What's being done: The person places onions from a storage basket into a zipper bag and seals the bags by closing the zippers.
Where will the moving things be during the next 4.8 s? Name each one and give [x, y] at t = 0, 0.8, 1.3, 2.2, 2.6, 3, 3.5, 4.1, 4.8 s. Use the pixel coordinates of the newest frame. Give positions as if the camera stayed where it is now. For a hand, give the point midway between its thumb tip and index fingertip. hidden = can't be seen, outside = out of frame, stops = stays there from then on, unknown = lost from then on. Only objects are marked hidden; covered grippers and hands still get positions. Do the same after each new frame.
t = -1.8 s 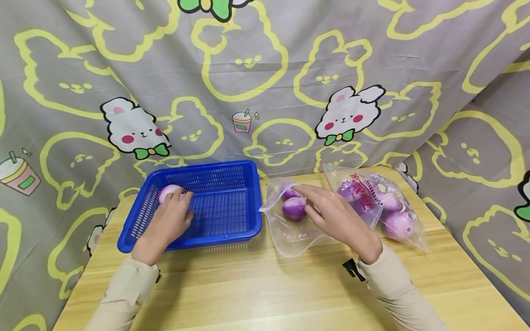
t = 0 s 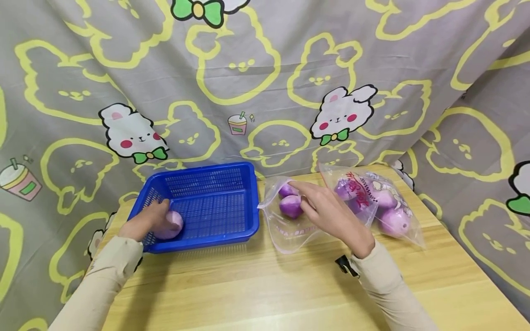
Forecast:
pale purple onion: [170, 224] [215, 203] [244, 209] [293, 222] [298, 220] [296, 220] [295, 213] [297, 218] [297, 218]
left hand: [171, 217] [217, 202] [248, 210] [295, 220] [299, 219] [300, 220] [290, 223] [277, 210] [270, 211]
right hand: [296, 191] [299, 190] [300, 188] [300, 188] [302, 188] [302, 188] [305, 186] [305, 189] [315, 218]

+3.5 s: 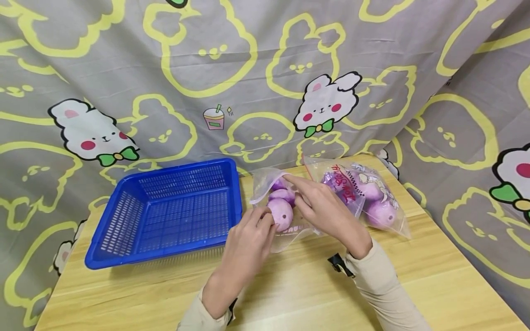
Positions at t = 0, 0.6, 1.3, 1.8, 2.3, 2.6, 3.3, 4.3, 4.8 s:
pale purple onion: [279, 215] [281, 220] [281, 220] [280, 225] [272, 238] [264, 251] hidden hidden hidden
clear zipper bag with pink Berry Bunny lettering: [282, 211] [283, 215] [285, 216] [286, 214] [299, 243] [297, 248] [239, 279] [257, 283] [259, 281]
left hand: [274, 226] [260, 213] [252, 214] [241, 211] [230, 212] [223, 211] [314, 274] [303, 276] [297, 273]
right hand: [289, 185] [289, 188] [301, 220] [331, 226] [355, 185] [357, 201] [307, 281] [307, 277] [307, 273]

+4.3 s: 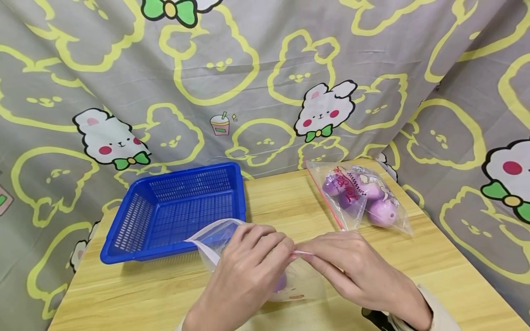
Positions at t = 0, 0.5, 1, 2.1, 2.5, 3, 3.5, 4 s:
clear zipper bag with pink Berry Bunny lettering: [257, 261] [259, 260] [265, 262] [279, 269] [282, 270] [283, 268] [286, 264] hidden
left hand: [297, 254] [292, 252] [289, 251] [266, 249] [260, 248] [252, 241] [241, 231] unknown
right hand: [301, 257] [301, 254] [306, 253] [321, 254] [326, 251] [331, 243] [338, 232] unknown

